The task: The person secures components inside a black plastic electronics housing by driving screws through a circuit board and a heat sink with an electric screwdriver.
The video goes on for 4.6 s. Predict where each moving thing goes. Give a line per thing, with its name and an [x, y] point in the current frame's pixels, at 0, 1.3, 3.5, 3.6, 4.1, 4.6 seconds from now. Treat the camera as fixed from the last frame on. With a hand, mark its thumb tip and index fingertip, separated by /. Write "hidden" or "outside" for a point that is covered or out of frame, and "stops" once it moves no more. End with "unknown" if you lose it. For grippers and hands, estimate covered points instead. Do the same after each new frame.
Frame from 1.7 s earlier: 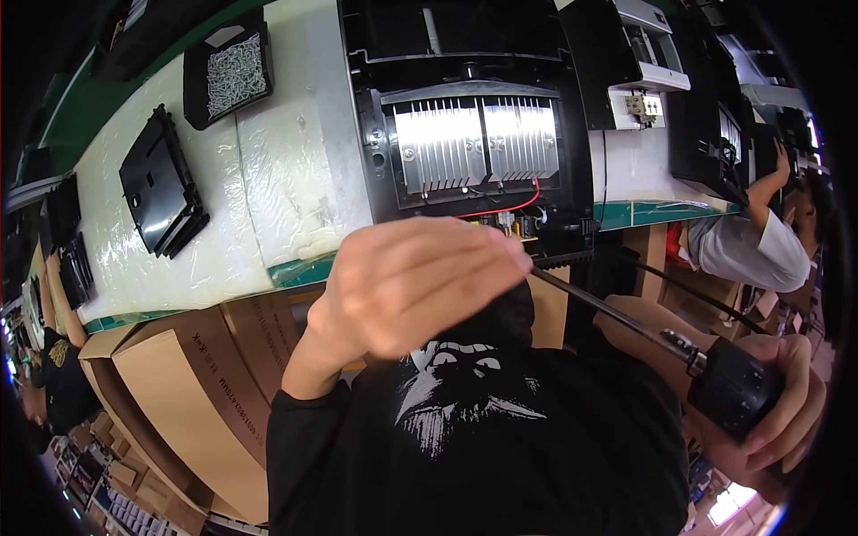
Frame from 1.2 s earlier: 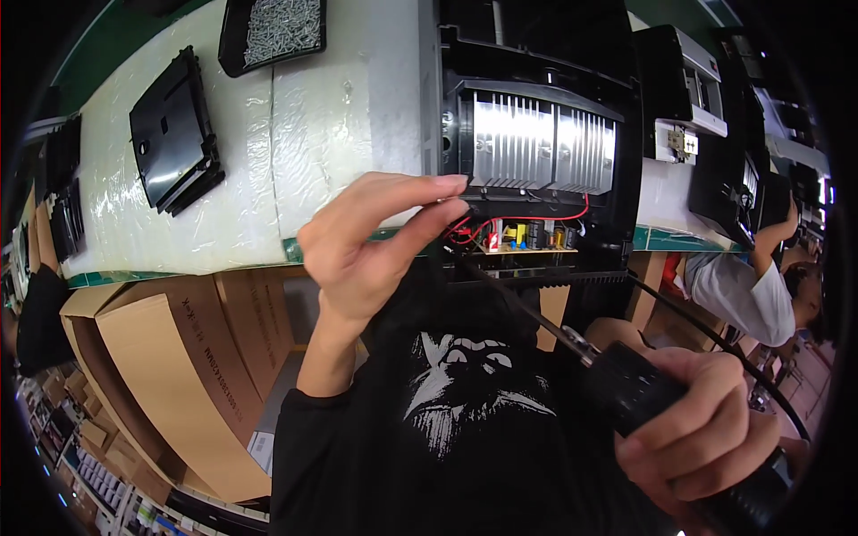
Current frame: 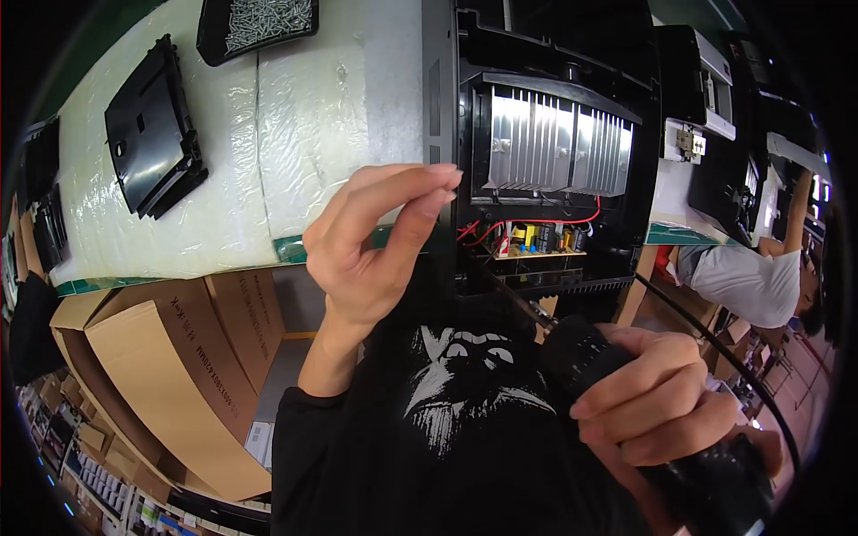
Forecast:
black electric screwdriver: [603, 375] [660, 381] [739, 420] [740, 423] [722, 420] [719, 423]
small silver screw: hidden [381, 260] [508, 281] [506, 279] [514, 269] hidden
left hand: [442, 194]/[433, 170] [406, 248]/[408, 223] [487, 279]/[515, 254] [491, 280]/[521, 254] [484, 264]/[531, 239] [415, 227]/[415, 194]
right hand: [614, 439]/[630, 446] [703, 514]/[725, 446] [764, 489]/[765, 466] [761, 496]/[766, 466] [737, 504]/[749, 479] [725, 514]/[738, 493]

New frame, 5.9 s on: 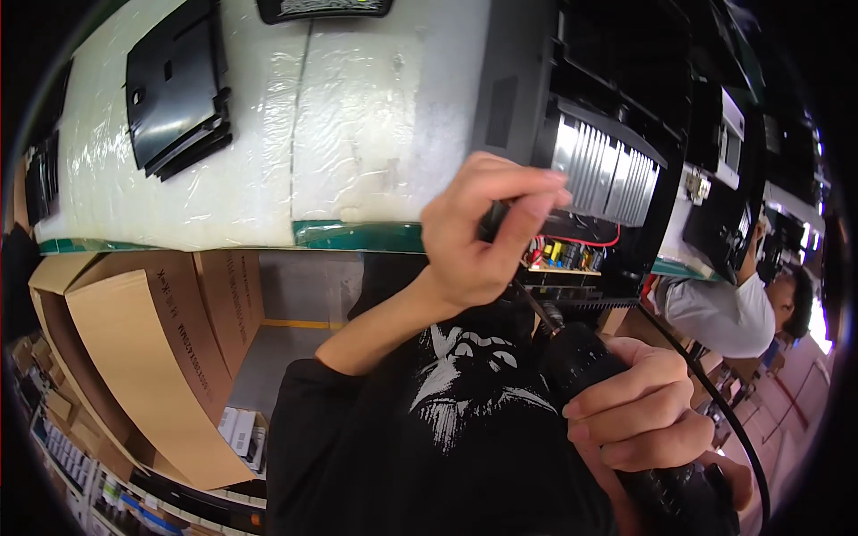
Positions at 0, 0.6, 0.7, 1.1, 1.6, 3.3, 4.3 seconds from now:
black electric screwdriver: [597, 375] [596, 369] [640, 391] [739, 395] [723, 399] hidden [762, 207]
black plastic housing with heat sink: [597, 141] [597, 141] [597, 141] [597, 141] [597, 141] [573, 150] [578, 152]
small silver screw: hidden hidden hidden [545, 246] [589, 291] hidden hidden
left hand: [544, 198]/[548, 178] [542, 189]/[545, 167] [542, 188]/[547, 166] [550, 251]/[556, 234] [582, 299]/[592, 275] [469, 254]/[505, 155] [474, 255]/[509, 162]
right hand: [598, 442]/[614, 448] [593, 433]/[617, 409] [608, 463]/[638, 405] [763, 471]/[769, 437] [749, 448]/[759, 427] unknown

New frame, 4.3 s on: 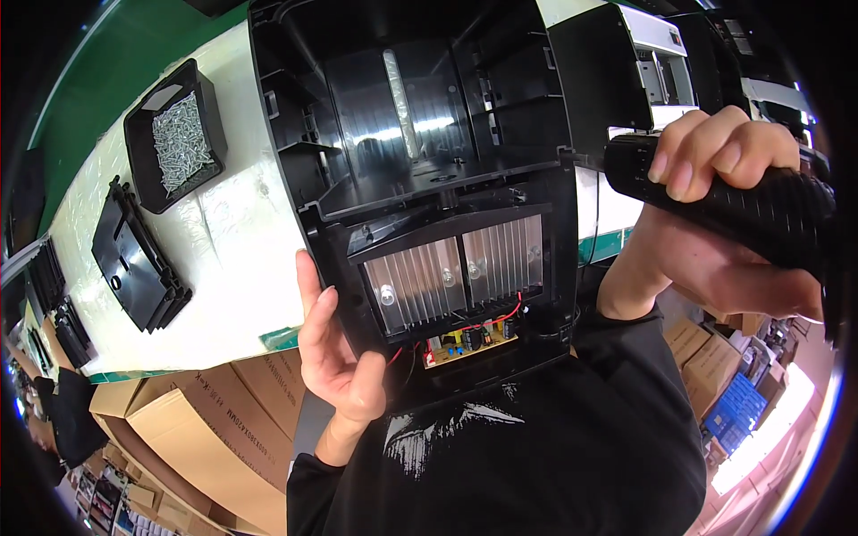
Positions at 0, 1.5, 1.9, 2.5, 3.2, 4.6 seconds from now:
black electric screwdriver: [697, 188] [754, 281] [752, 292] [753, 417] [726, 441] hidden
black plastic housing with heat sink: [432, 208] [430, 192] [430, 192] [430, 192] [430, 192] [452, 226]
small silver screw: hidden hidden hidden [315, 305] [373, 223] [369, 183]
left hand: [368, 347]/[330, 286] [189, 129]/[187, 128] [190, 136]/[185, 135] [295, 330]/[325, 293] [471, 381]/[521, 372] [385, 380]/[384, 374]
right hand: [774, 391]/[735, 173] [790, 418]/[805, 351] [794, 419]/[805, 358] [761, 494]/[778, 465] unknown

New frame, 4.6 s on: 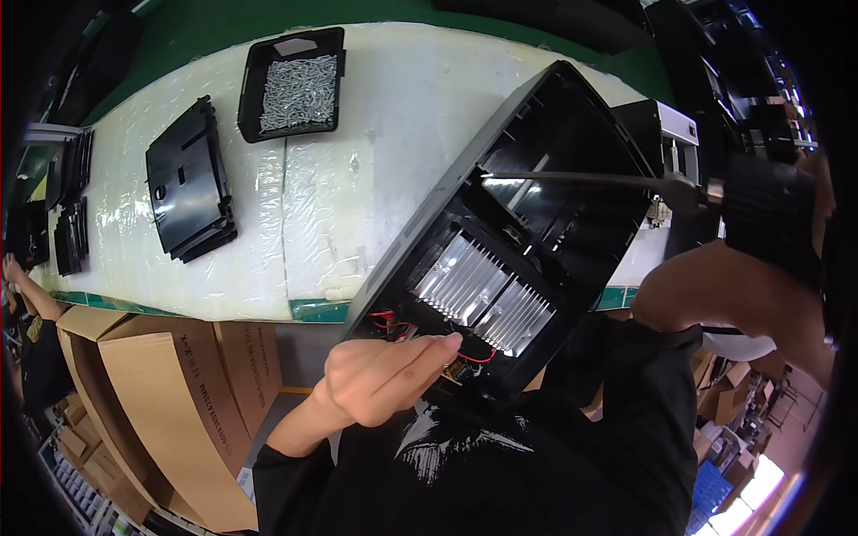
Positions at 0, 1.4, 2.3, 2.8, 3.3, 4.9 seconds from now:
black electric screwdriver: [767, 212] [606, 91] [564, 73] [743, 164] [726, 401] [731, 394]
black plastic housing with heat sink: [516, 234] [493, 228] [473, 231] [507, 237] stops
small silver screw: hidden hidden hidden [418, 262] [450, 266] [548, 231]
left hand: [438, 349]/[450, 334] [384, 304]/[394, 289] [388, 287]/[396, 267] [403, 268]/[413, 250] [429, 273]/[439, 261] [347, 141]/[329, 130]
right hand: [811, 362]/[813, 251] [788, 242]/[590, 58] [739, 157]/[547, 17] unknown

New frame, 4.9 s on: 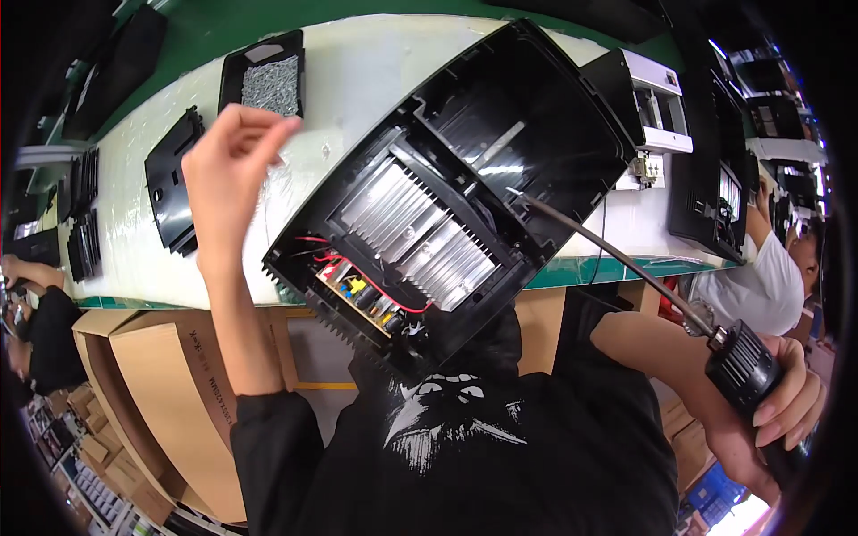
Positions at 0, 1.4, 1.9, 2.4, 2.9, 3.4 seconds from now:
black electric screwdriver: [745, 370] hidden [745, 420] [734, 378] [699, 299] [686, 306]
black plastic housing with heat sink: [456, 188] [445, 220] [487, 168] [470, 166] [483, 158] [483, 158]
bundled black power cord: hidden hidden [288, 171] [285, 110] stops
small silver screw: [513, 192] hidden [618, 272] hidden hidden hidden
left hand: [294, 128]/[280, 121] [269, 190]/[287, 114] outside/[439, 2] outside [240, 81]/[248, 65] [239, 101]/[245, 87]

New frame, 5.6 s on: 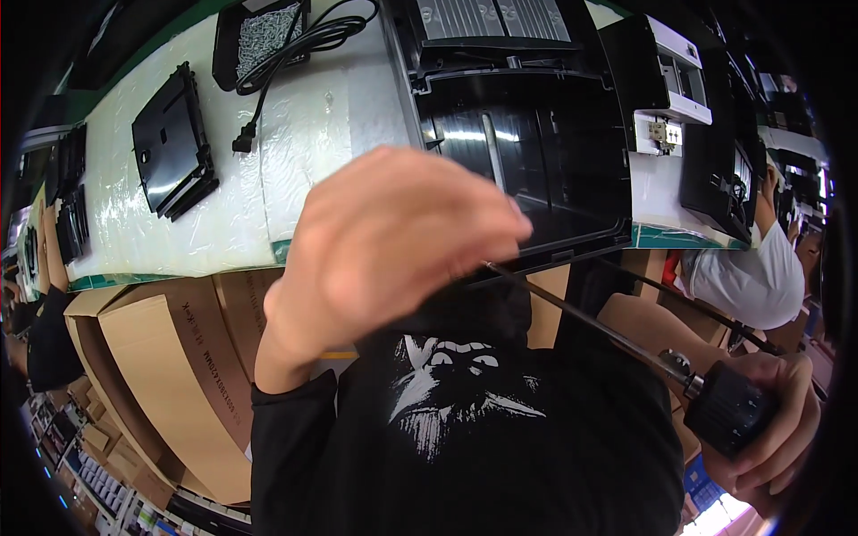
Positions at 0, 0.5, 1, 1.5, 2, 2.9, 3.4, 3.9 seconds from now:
black electric screwdriver: [731, 407] [620, 373] [560, 351] [494, 354] [748, 388] [672, 160] [679, 173] [679, 173]
left hand: [495, 244]/[505, 222] [548, 182]/[555, 171] [547, 179]/[555, 172] [550, 183]/[552, 172] outside [299, 82]/[289, 47] [418, 157]/[389, 85] outside
right hand: [757, 489]/[767, 474] [647, 442]/[678, 441] [559, 395]/[594, 388] [547, 464]/[516, 356] unknown

